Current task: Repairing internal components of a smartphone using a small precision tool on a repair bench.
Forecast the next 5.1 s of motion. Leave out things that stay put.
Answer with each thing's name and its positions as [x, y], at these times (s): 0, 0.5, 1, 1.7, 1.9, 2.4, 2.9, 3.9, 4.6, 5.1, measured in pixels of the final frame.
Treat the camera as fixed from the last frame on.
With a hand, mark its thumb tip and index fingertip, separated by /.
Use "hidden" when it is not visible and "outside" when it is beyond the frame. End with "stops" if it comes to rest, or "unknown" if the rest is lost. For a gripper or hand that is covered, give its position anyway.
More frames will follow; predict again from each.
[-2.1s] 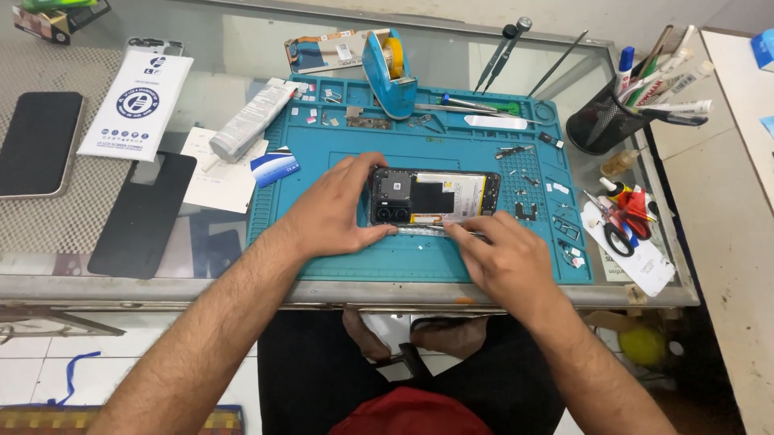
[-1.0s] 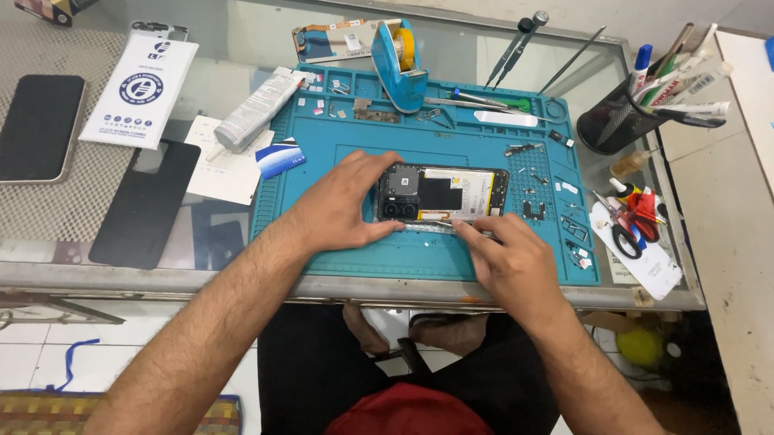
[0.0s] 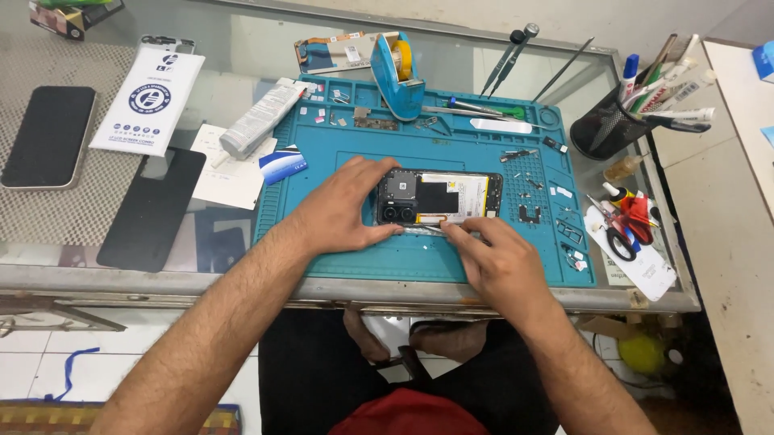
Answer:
thin metal precision tool: [457, 232] [466, 233] [465, 231] [458, 231] [457, 233] [456, 239] [452, 242] [444, 243] [440, 239] [439, 239]
right hand: [464, 240]/[443, 232] [470, 239]/[453, 231] [469, 239]/[451, 231] [466, 241]/[446, 230] [467, 242]/[446, 231] [455, 241]/[446, 235] [447, 243]/[443, 235] [442, 246]/[439, 232] [440, 243]/[439, 239] [438, 241]/[433, 236]

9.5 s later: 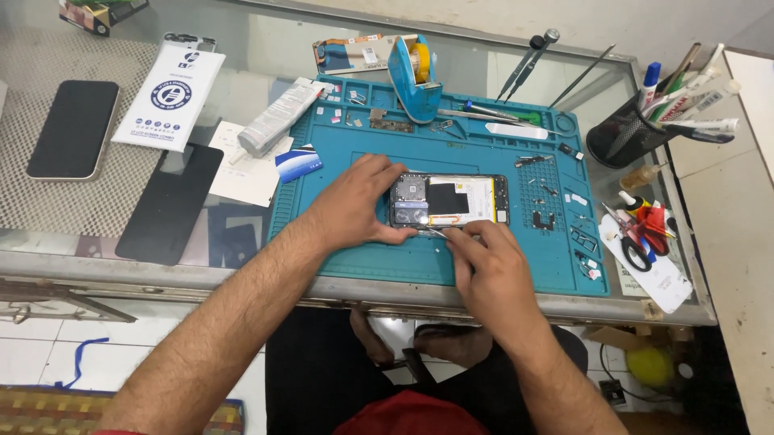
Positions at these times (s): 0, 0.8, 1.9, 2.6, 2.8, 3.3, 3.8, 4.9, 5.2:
thin metal precision tool: [451, 238] [456, 240] [450, 243] [448, 238] [446, 237] [448, 239] [435, 244] [437, 236] [443, 240]
right hand: [456, 242]/[445, 234] [452, 242]/[442, 229] [449, 246]/[438, 231] [446, 243]/[438, 229] [446, 241]/[435, 234] [447, 245]/[437, 233] [440, 246]/[426, 244] [438, 241]/[429, 231] [441, 243]/[433, 231]

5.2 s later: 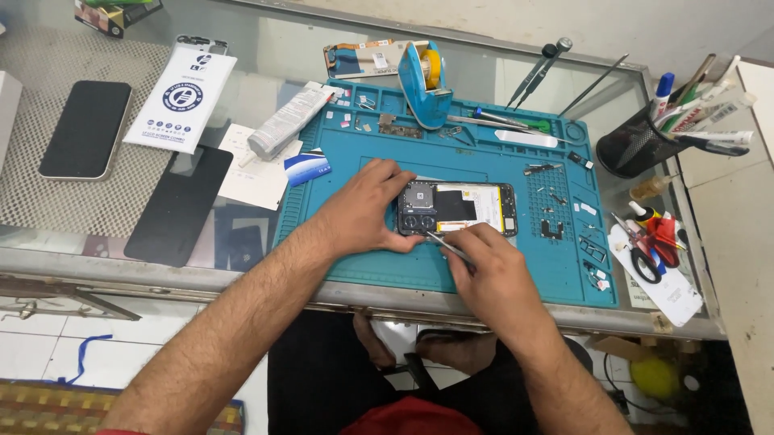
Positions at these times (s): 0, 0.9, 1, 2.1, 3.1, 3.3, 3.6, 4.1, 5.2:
thin metal precision tool: [450, 247] [447, 241] [455, 238] [497, 326] [478, 224] [480, 220] [474, 219] [478, 219] [453, 229]
left hand: [418, 242]/[413, 178] [416, 238]/[415, 177] [416, 238]/[416, 178] [429, 344]/[413, 343] unknown
right hand: [448, 249]/[441, 237] [443, 243]/[432, 231] [449, 241]/[439, 230] [505, 330]/[512, 322] [480, 225]/[476, 218] [478, 226]/[476, 218] [474, 226]/[470, 220] [476, 227]/[475, 217] [466, 235]/[449, 229]

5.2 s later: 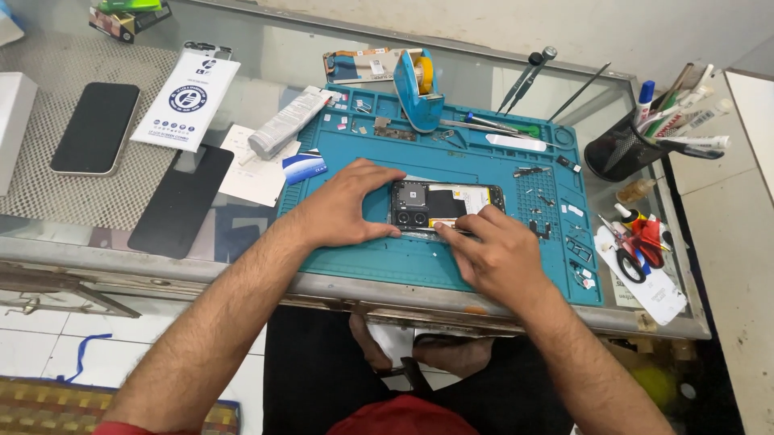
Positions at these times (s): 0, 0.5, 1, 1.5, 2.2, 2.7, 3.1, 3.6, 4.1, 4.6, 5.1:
thin metal precision tool: [443, 231] [438, 232] [446, 230] [441, 231] [435, 229] [429, 234] [426, 237] [422, 235] [424, 233] [426, 234] [436, 230]
right hand: [454, 237]/[438, 231] [451, 235]/[432, 231] [462, 233]/[442, 230] [459, 233]/[437, 231] [447, 239]/[430, 229] [443, 239]/[432, 233] [437, 242]/[429, 235] [431, 243]/[424, 234] [436, 240]/[427, 232] [439, 242]/[427, 232] [447, 239]/[435, 233]

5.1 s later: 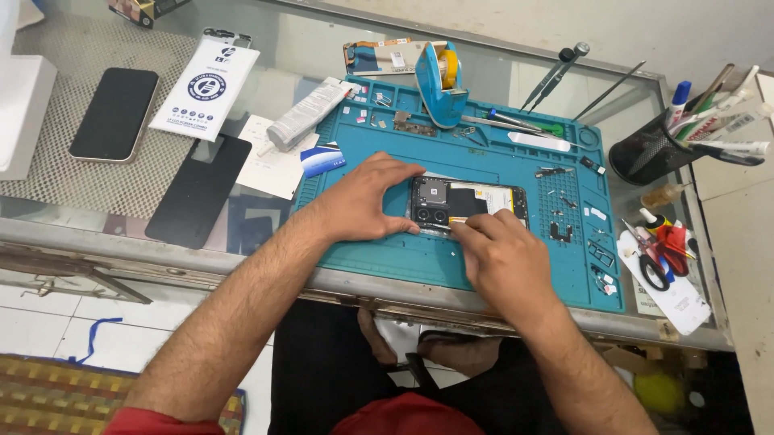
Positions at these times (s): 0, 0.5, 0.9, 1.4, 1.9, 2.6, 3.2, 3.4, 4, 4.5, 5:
thin metal precision tool: [456, 228] [448, 233] [432, 242] [455, 231] [464, 292] [469, 276] [522, 276] [495, 246] [458, 228] [453, 228] [446, 229]
left hand: [419, 233]/[422, 168] [418, 233]/[423, 168] [420, 233]/[423, 168] [422, 232]/[432, 181] [443, 302]/[427, 304] [445, 293]/[451, 269] [409, 284]/[412, 283] [445, 338]/[424, 333] [405, 241]/[405, 227] [411, 224]/[418, 172] [415, 225]/[419, 172]
right hand: [467, 238]/[454, 232] [458, 238]/[451, 232] [440, 246]/[430, 239] [463, 234]/[453, 230] [469, 297]/[466, 284] [474, 282]/[469, 265] [520, 275]/[521, 267] [494, 247]/[489, 238] [465, 232]/[450, 227] [468, 230]/[449, 229] [467, 237]/[449, 226]

